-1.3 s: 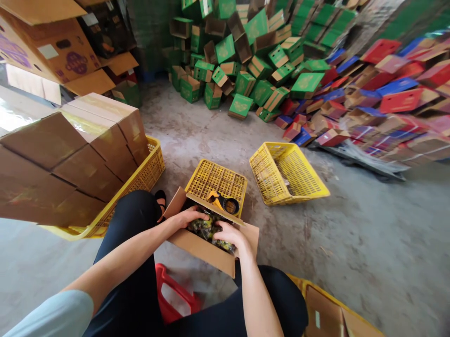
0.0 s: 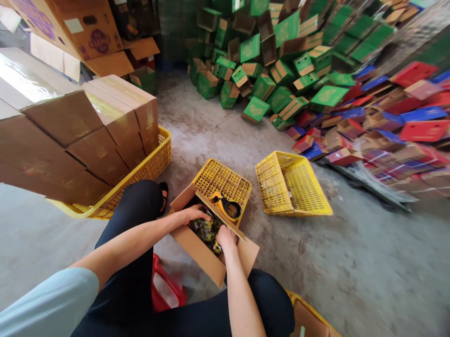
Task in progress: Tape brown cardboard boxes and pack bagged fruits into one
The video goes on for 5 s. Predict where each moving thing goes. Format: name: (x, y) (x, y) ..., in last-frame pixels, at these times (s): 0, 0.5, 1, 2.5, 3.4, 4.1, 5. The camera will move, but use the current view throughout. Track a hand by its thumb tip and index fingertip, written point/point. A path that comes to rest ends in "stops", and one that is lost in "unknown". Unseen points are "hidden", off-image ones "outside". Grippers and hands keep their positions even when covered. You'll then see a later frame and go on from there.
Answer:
right hand: (221, 235)/(220, 230) (220, 233)/(223, 227) (217, 234)/(214, 227) (227, 231)/(226, 221) (224, 234)/(232, 221) (221, 238)/(228, 226) (210, 227)/(216, 216)

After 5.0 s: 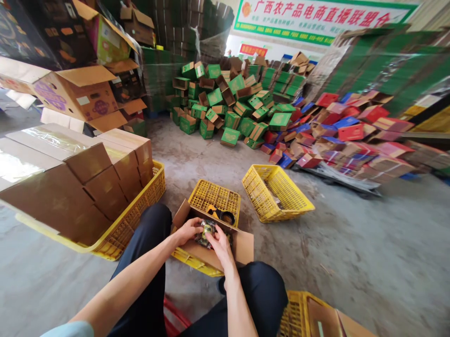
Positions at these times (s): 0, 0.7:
left hand: (206, 230)/(205, 223) (195, 231)/(203, 222)

